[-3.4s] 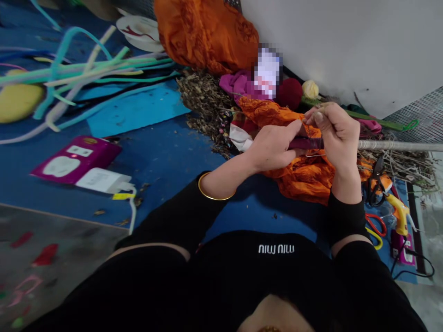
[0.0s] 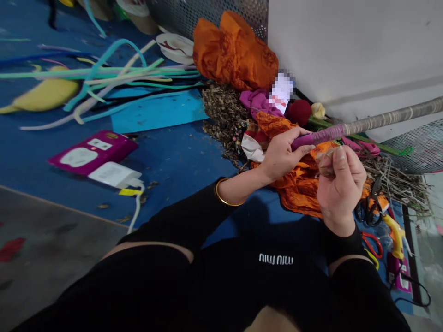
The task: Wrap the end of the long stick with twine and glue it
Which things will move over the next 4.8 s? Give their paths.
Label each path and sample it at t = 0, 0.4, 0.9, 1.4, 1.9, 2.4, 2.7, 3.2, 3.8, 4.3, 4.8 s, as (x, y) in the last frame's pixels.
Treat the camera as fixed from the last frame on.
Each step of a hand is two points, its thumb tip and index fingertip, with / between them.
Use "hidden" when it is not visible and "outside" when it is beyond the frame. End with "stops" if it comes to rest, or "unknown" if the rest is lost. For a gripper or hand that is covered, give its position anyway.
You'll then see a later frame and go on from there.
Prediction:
long wrapped stick with purple looped end: (381, 120) (371, 92) (370, 89) (320, 76) (226, 52) (164, 99) (160, 98) (166, 148) (192, 137) (270, 165) (272, 216)
thin twine: (324, 157) (329, 149) (336, 139) (331, 147) (340, 136) (327, 139) (334, 140) (319, 150) (313, 155) (336, 198) hidden
left hand: (315, 146)/(313, 140) (312, 138)/(307, 130) (314, 154)/(312, 136) (317, 157)/(315, 145) (317, 143)/(310, 134) (315, 143)/(306, 130) (312, 135)/(309, 129) (313, 140)/(309, 127) (314, 143)/(318, 132) (324, 213)/(325, 210) (374, 218)/(347, 215)
right hand: (338, 145)/(324, 167) (351, 133)/(335, 140) (321, 130)/(325, 129) (309, 139)/(316, 131) (336, 132)/(331, 122) (304, 147)/(318, 124) (306, 144)/(323, 126) (331, 133)/(325, 138) (328, 128)/(319, 146) (376, 168)/(362, 178) (387, 218)/(367, 200)

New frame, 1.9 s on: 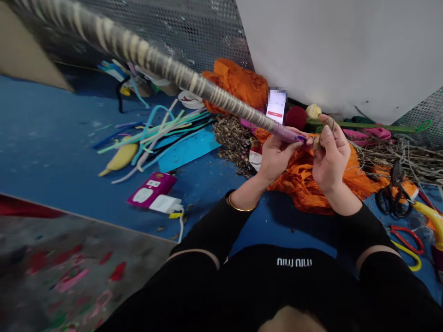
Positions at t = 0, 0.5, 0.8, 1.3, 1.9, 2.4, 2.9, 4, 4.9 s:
long wrapped stick with purple looped end: (208, 90) (173, 140) (170, 139) (183, 175) (201, 162) (271, 171) (275, 217) (206, 264) (165, 271)
thin twine: (327, 129) (316, 135) (323, 134) (311, 147) (308, 153) (339, 190) hidden (332, 237) (369, 287)
left hand: (306, 141)/(301, 134) (303, 142)/(296, 131) (298, 135)/(297, 130) (299, 140)/(295, 129) (301, 142)/(306, 131) (327, 207)/(329, 204) (380, 204)/(354, 206) (324, 275)/(314, 255) (316, 245)/(314, 226)
right hand: (321, 126)/(315, 117) (296, 148)/(304, 123) (297, 144)/(309, 123) (316, 128)/(316, 134) (314, 124)/(313, 143) (374, 151)/(365, 165) (392, 201)/(373, 186) (325, 211)/(329, 221) outside/(365, 324)

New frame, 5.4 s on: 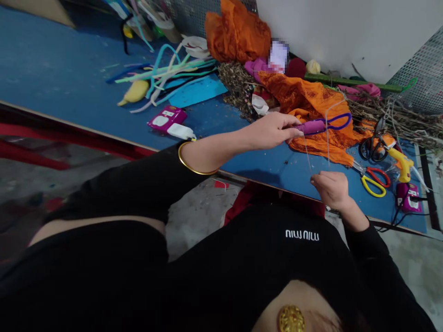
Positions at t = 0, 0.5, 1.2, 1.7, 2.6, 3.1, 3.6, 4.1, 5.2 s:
long wrapped stick with purple looped end: (309, 127) (173, 112) (144, 108) (163, 101) (219, 118) (238, 124) (256, 132) (251, 139) (205, 138)
thin twine: (318, 159) (323, 140) (325, 141) (324, 140) (339, 140) (333, 128) (334, 143) (325, 125) (333, 133)
left hand: (303, 134)/(298, 138) (282, 123)/(274, 122) (279, 111)/(270, 108) (290, 106)/(282, 105) (305, 114)/(299, 112) (314, 116)/(305, 121) (319, 134)/(316, 133) (318, 150)/(310, 150) (307, 141)/(303, 138)
right hand: (311, 180)/(309, 187) (336, 154)/(336, 156) (355, 145)/(354, 144) (348, 132)/(349, 139) (379, 123)/(378, 130) (340, 136)/(323, 146) (352, 135)/(341, 156) (327, 119)/(332, 133) (334, 140)/(332, 150)

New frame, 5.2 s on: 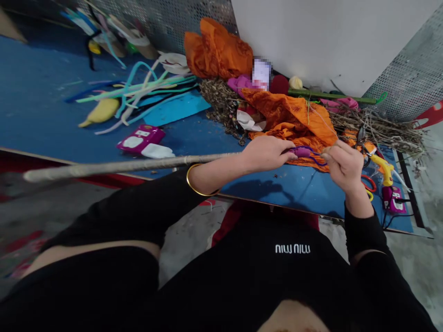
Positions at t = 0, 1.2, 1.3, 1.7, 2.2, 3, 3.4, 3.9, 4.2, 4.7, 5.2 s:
long wrapped stick with purple looped end: (187, 160) (308, 155) (305, 158) (205, 163) (187, 159) (224, 160) (228, 159) (221, 170) (189, 155) (191, 165) (300, 154)
thin twine: (318, 148) (318, 167) (319, 168) (310, 144) (307, 146) (322, 174) (333, 162) (322, 153) (321, 154) (323, 152) (323, 169)
left hand: (295, 155)/(291, 151) (312, 155)/(294, 170) (311, 167)/(295, 173) (303, 188)/(290, 179) (298, 177)/(295, 168) (299, 153)/(288, 158) (308, 162)/(290, 164) (301, 194)/(291, 181) (296, 193)/(284, 183) (297, 176)/(291, 166) (306, 157)/(291, 163)
right hand: (321, 154)/(319, 163) (325, 152)/(328, 169) (322, 149)/(327, 166) (308, 131)/(313, 147) (309, 153)/(304, 167) (306, 187)/(307, 195) (326, 159)/(327, 166) (305, 149)/(312, 159) (298, 140)/(304, 156) (319, 156)/(320, 169) (313, 180)/(310, 194)

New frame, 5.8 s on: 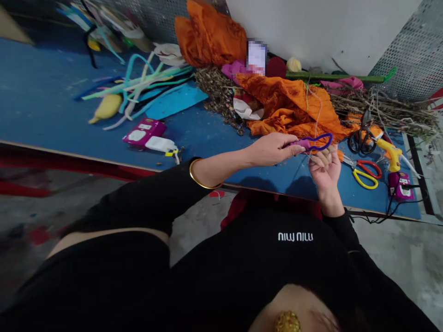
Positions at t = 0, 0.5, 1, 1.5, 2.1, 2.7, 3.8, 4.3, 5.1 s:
long wrapped stick with purple looped end: (303, 145) (225, 169) (173, 142) (186, 153) (209, 150) (169, 144) (299, 108) (300, 113) (302, 116)
thin twine: (315, 138) (313, 133) (309, 119) (306, 127) (310, 138) (310, 136) (310, 136) (305, 129) (302, 133)
yellow hot glue gun: (391, 153) (391, 153) (391, 153) (391, 153) (391, 153) (391, 153) (391, 153) (390, 154) (406, 152)
left hand: (306, 150)/(292, 155) (301, 173)/(292, 173) (295, 166)/(293, 161) (298, 150)/(305, 135) (307, 148)/(295, 154) (294, 135)/(280, 141) (304, 111)/(290, 123) (302, 115)/(294, 125) (303, 118)/(297, 129)
right hand: (331, 143)/(336, 158) (312, 132)/(317, 144) (285, 120)/(295, 142) (306, 165)/(301, 174) (289, 175)/(291, 182) (322, 159)/(321, 161) (316, 167)/(317, 162) (384, 159)/(390, 166) (405, 160)/(401, 155)

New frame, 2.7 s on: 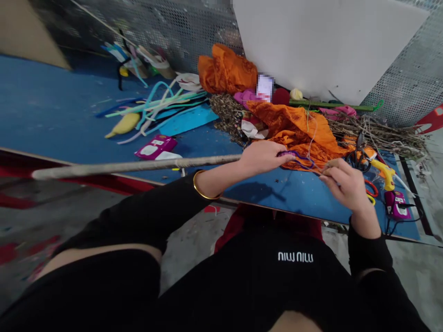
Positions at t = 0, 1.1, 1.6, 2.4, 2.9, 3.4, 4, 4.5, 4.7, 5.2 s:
long wrapped stick with purple looped end: (183, 162) (300, 133) (301, 137) (303, 139) (307, 145) stops
yellow hot glue gun: (385, 172) (385, 172) (384, 173) (396, 172) (339, 168) (328, 172) stops
left hand: (295, 155)/(282, 160) (305, 135)/(292, 145) (303, 138)/(296, 146) (304, 141)/(298, 150) (303, 148)/(301, 154) stops
right hand: (321, 177)/(320, 179) (316, 184)/(316, 179) (379, 178)/(386, 184) (396, 180)/(393, 175) (332, 180)/(333, 175) (320, 181)/(322, 175) (316, 181)/(321, 173) (315, 182)/(323, 169) (315, 182)/(325, 168) (316, 182)/(326, 167)

